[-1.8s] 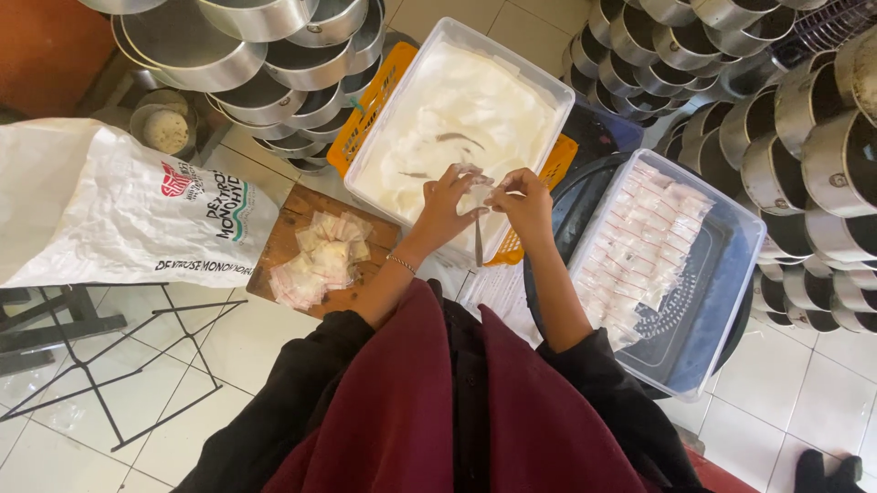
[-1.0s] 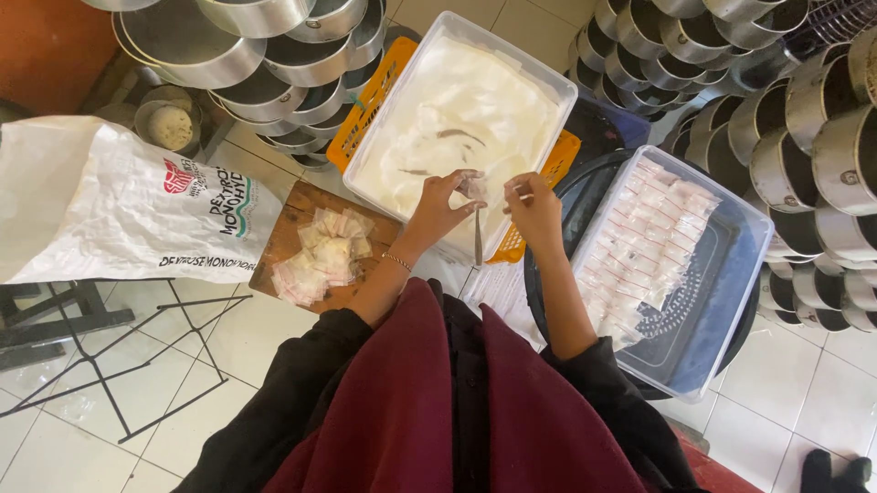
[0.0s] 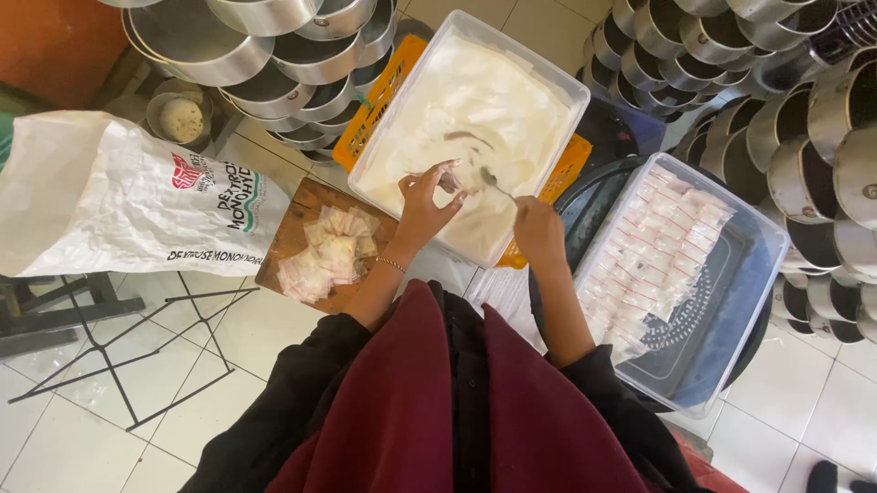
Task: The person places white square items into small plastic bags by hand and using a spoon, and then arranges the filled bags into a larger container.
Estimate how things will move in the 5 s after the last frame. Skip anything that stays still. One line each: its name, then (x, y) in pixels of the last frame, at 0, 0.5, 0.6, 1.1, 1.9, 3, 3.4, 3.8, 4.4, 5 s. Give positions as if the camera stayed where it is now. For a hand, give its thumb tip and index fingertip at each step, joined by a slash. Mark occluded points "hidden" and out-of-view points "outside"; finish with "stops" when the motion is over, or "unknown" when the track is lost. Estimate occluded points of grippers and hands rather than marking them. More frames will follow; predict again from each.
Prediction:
metal spoon: (510, 196) (506, 184) (500, 181) (531, 177) (504, 160) (504, 172) (520, 186) (514, 201) stops
small clear zip bag: (451, 179) (437, 181) (435, 181) (420, 185) (421, 189) (433, 191) (432, 189) (436, 189) (453, 194) (459, 198)
left hand: (468, 194)/(459, 161) (455, 192)/(443, 162) (453, 190)/(440, 161) (439, 194)/(428, 164) (437, 197)/(424, 169) (444, 203)/(441, 181) (439, 197)/(431, 186) (448, 201)/(438, 189) (473, 213)/(459, 187) (478, 216)/(465, 191)
right hand: (524, 210)/(516, 205) (521, 183)/(520, 176) (525, 182)/(518, 171) (539, 170)/(533, 171) (552, 156)/(531, 156) (569, 149)/(548, 161) (564, 173)/(544, 179) (539, 203)/(541, 198) (481, 202)/(481, 202) (481, 206)/(477, 202)

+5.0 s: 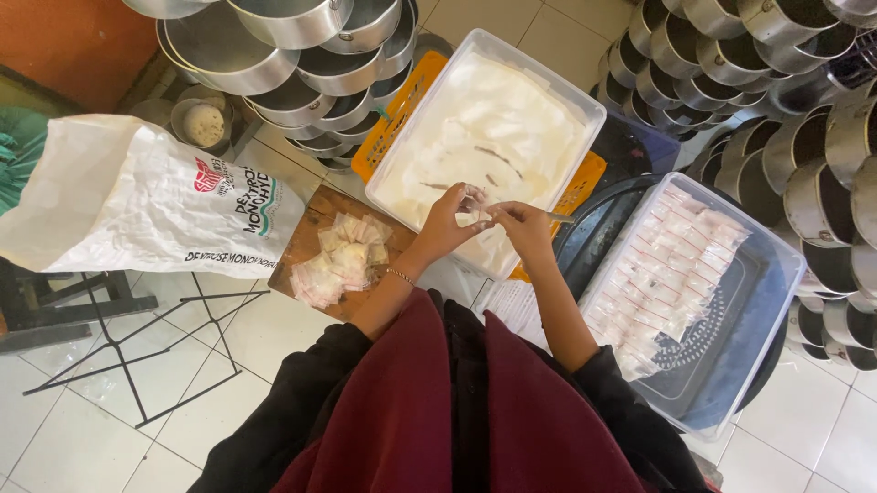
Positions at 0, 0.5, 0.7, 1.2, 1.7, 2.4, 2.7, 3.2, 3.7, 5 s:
metal spoon: (526, 212) (529, 212) (528, 212) (528, 211) (528, 208) (528, 209) (526, 206) (531, 198) (496, 190) (494, 223)
small clear zip bag: (474, 205) (478, 214) (482, 216) (484, 210) (487, 208) (460, 204) (458, 207) (460, 208) (466, 210) (426, 202)
left hand: (492, 224)/(480, 199) (480, 214)/(475, 213) (480, 215)/(470, 211) (491, 231)/(494, 191) (493, 223)/(493, 190) (473, 218)/(471, 185) (472, 222)/(468, 188) (476, 225)/(468, 191) (474, 227)/(470, 191) (446, 210)/(432, 175)
right hand: (495, 214)/(491, 210) (491, 218)/(494, 215) (495, 217)/(498, 216) (503, 207)/(503, 212) (502, 211)/(504, 212) (555, 208)/(554, 209) (566, 204)/(552, 203) (586, 183)/(565, 192) (512, 163)/(508, 177) (525, 206)/(508, 216)

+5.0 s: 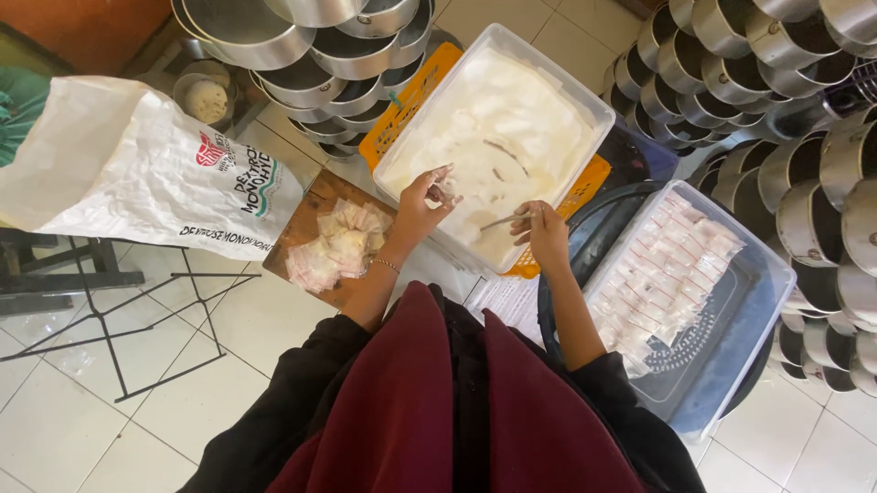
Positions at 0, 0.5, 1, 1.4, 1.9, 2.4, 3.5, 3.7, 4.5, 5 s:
metal spoon: (506, 219) (528, 212) (546, 195) (529, 182) (515, 181) (532, 216) stops
small clear zip bag: (443, 190) (448, 196) (464, 200) (475, 203) (475, 203) (468, 195) (485, 206) (485, 211) (498, 212) (501, 217)
left hand: (461, 201)/(451, 165) (465, 207)/(458, 173) (475, 218)/(471, 183) (484, 225)/(484, 187) (481, 224)/(480, 186) (481, 212)/(474, 179) (474, 202)/(476, 197) (476, 196)/(478, 193) (502, 212)/(501, 208) (500, 204)/(498, 205)
right hand: (538, 205)/(520, 213) (583, 197)/(562, 204) (611, 178)/(588, 188) (572, 152)/(553, 169) (542, 156)/(531, 173) (560, 229)/(554, 225) (504, 210)/(511, 206) (502, 209)/(509, 205) (513, 210)/(511, 210) (519, 208)/(517, 210)

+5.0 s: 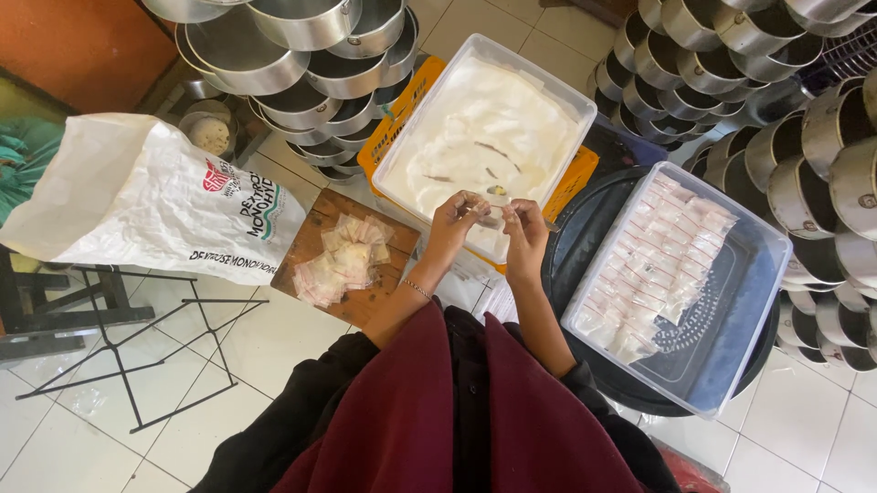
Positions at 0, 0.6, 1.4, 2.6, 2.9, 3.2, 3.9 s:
small clear zip bag: (491, 216) (495, 218) (506, 220) (687, 312) (666, 318) (662, 313) hidden
left hand: (489, 204)/(487, 205) (492, 210)/(491, 208) (498, 214)/(499, 211) (665, 291)/(672, 276) (650, 329)/(669, 322) (646, 326)/(662, 311) (445, 201)/(454, 181)
right hand: (507, 206)/(506, 208) (508, 212)/(507, 218) (524, 212)/(520, 216) (693, 329)/(694, 323) (670, 325)/(669, 321) (674, 318)/(675, 312) (484, 193)/(476, 185)

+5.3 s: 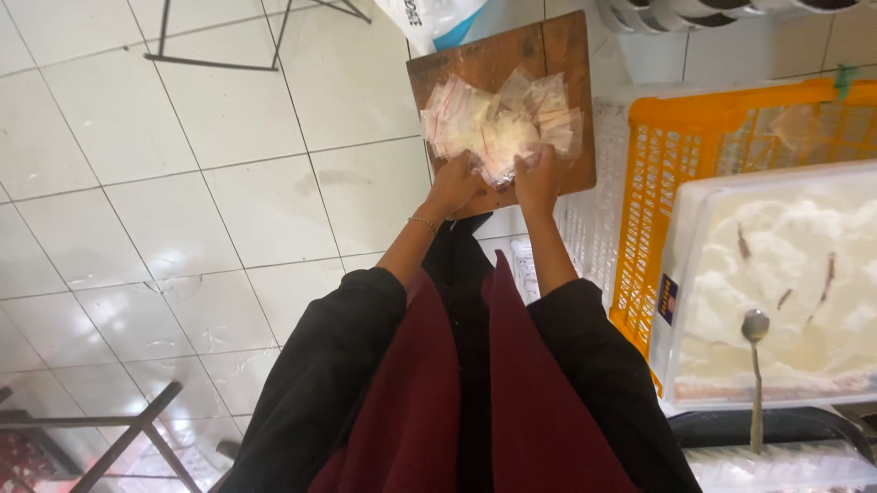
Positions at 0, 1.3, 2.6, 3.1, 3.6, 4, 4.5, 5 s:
small clear zip bag: (502, 159) (502, 143) (695, 428) (688, 453) (676, 456) (674, 448) (698, 468) (730, 471)
left hand: (478, 174)/(479, 166) (489, 145)/(485, 139) (687, 422)/(680, 404) (682, 451)/(688, 447) (687, 463)/(685, 454) (687, 461)/(685, 452) (704, 474)/(689, 464) (714, 460)/(706, 461)
right hand: (516, 160)/(530, 151) (530, 150)/(533, 143) (690, 467)/(727, 467) (684, 483)/(703, 474) (670, 472)/(685, 464) (671, 468)/(677, 453) (687, 490)/(695, 491) outside/(713, 487)

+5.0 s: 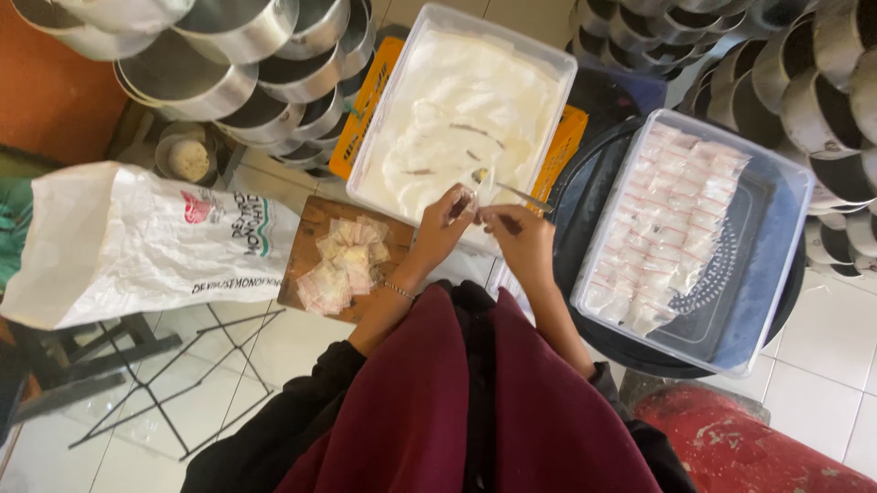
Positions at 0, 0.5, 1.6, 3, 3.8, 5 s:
metal spoon: (514, 192) (514, 192) (514, 192) (514, 192) (514, 192) (500, 163)
small clear zip bag: (480, 199) (472, 205) (467, 203) (466, 199) (461, 194) (413, 201)
left hand: (473, 204)/(475, 208) (475, 205)/(473, 197) (467, 208)/(465, 205) (477, 228)/(476, 189) (476, 212)/(466, 185) (432, 211)/(416, 189)
right hand: (490, 218)/(483, 212) (483, 213)/(485, 198) (488, 206)/(488, 201) (473, 207)/(476, 207) (478, 207)/(468, 199) (529, 166)/(522, 153)

